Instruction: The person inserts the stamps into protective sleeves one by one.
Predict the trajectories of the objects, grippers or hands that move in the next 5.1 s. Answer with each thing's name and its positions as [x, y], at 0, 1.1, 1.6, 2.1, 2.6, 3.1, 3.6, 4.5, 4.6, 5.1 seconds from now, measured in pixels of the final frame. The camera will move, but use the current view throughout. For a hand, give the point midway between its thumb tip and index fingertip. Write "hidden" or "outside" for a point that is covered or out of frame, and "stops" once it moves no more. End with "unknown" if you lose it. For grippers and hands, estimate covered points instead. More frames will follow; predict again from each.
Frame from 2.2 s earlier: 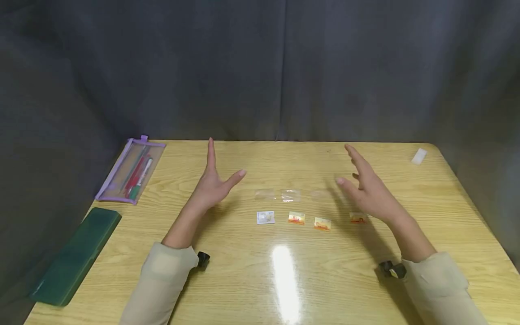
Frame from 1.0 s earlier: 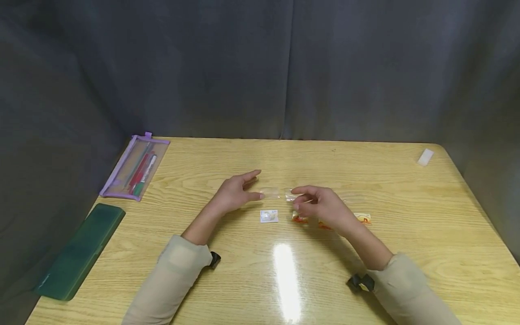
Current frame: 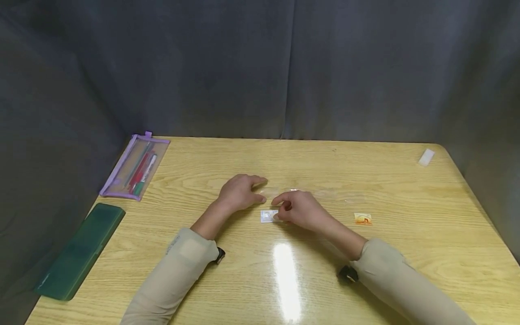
white postage stamp: [269, 216] [271, 215] [289, 194] [310, 190] [315, 186] [313, 184] [305, 182] [303, 185] [303, 185] [305, 189]
clear plastic stamp sleeve: [271, 193] [271, 193] [270, 187] [275, 188] [278, 190] [281, 187] [285, 184] [288, 184] [288, 184] [289, 188]
left hand: [267, 188] [264, 193] [268, 185] [273, 189] [276, 188] [279, 186] [282, 183] stops
right hand: [275, 209] [279, 209] [297, 193] [313, 185] [318, 181] [315, 179] [310, 179] [309, 182] stops

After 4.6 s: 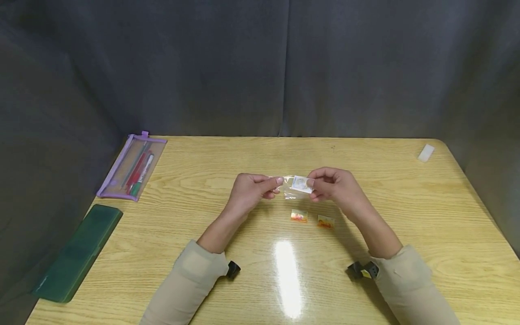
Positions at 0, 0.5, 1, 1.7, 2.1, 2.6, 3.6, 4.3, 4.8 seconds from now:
clear plastic stamp sleeve: [286, 182] [287, 187] [287, 188] [289, 188] [292, 190] stops
left hand: [282, 181] [283, 183] [283, 186] [284, 184] [287, 186] [289, 185] stops

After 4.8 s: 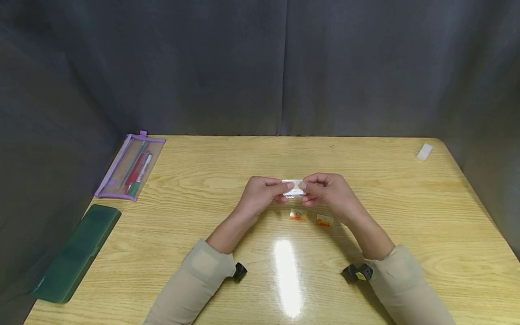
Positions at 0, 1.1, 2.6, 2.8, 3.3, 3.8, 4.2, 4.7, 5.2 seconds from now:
white postage stamp: [295, 188] [282, 183] [260, 186] [258, 186] [259, 189] hidden hidden hidden hidden
clear plastic stamp sleeve: [293, 188] [282, 183] [259, 186] [258, 186] [259, 189] hidden hidden hidden hidden
left hand: [291, 184] [275, 179] [257, 180] [251, 177] [267, 173] [287, 180] [290, 185] [290, 191] [287, 192]
right hand: [301, 184] [303, 185] [305, 192] [306, 192] [307, 193] [301, 199] [298, 207] stops

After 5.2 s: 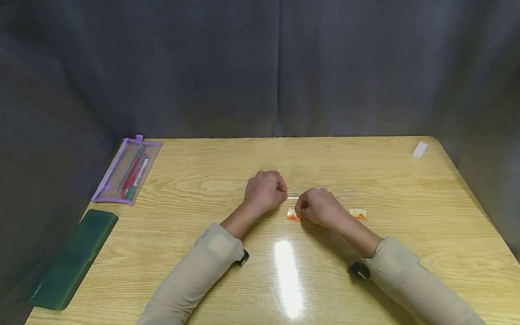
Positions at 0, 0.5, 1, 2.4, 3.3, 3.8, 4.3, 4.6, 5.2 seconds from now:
orange and yellow postage stamp: [294, 215] [294, 214] [295, 205] [305, 187] [304, 190] [302, 190] [303, 189] stops
clear plastic stamp sleeve: [292, 192] [284, 185] [278, 187] [281, 189] [283, 190] [285, 189] stops
left hand: [284, 192] [282, 187] [276, 184] [280, 187] stops
right hand: [298, 210] [296, 211] [299, 200] [305, 186] stops

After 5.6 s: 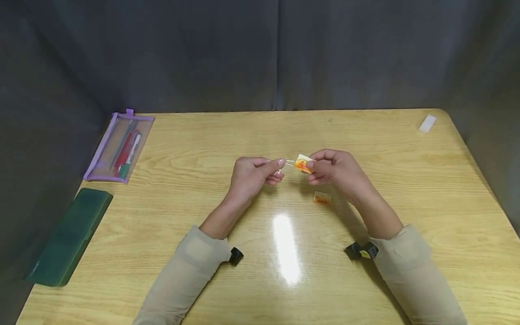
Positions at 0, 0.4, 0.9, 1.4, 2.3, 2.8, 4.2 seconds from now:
orange and yellow postage stamp: [304, 163] [305, 163] [300, 170] [301, 172] [297, 177] [294, 171] [293, 170]
clear plastic stamp sleeve: [286, 165] [286, 164] [287, 166] [289, 169] [291, 177] [290, 171] [290, 170]
right hand: [306, 164] [306, 163] [302, 171] [302, 171] [299, 175] [302, 169] [300, 169]

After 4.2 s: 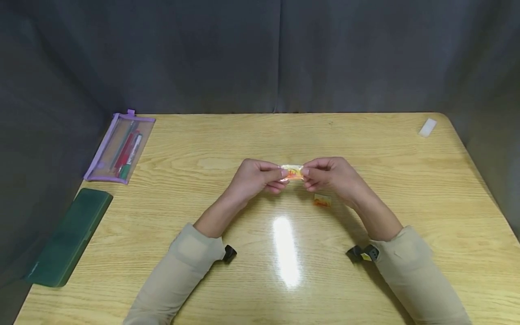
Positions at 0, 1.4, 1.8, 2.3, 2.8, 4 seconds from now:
orange and yellow postage stamp: [293, 172] [296, 165] [292, 161] [284, 162] [282, 170] hidden
clear plastic stamp sleeve: [291, 172] [294, 165] [291, 161] [283, 162] [281, 170] hidden
left hand: [288, 172] [288, 164] [284, 159] [276, 160] [275, 164] [302, 160]
right hand: [301, 172] [301, 165] [301, 162] [293, 161] [293, 165] [333, 182]

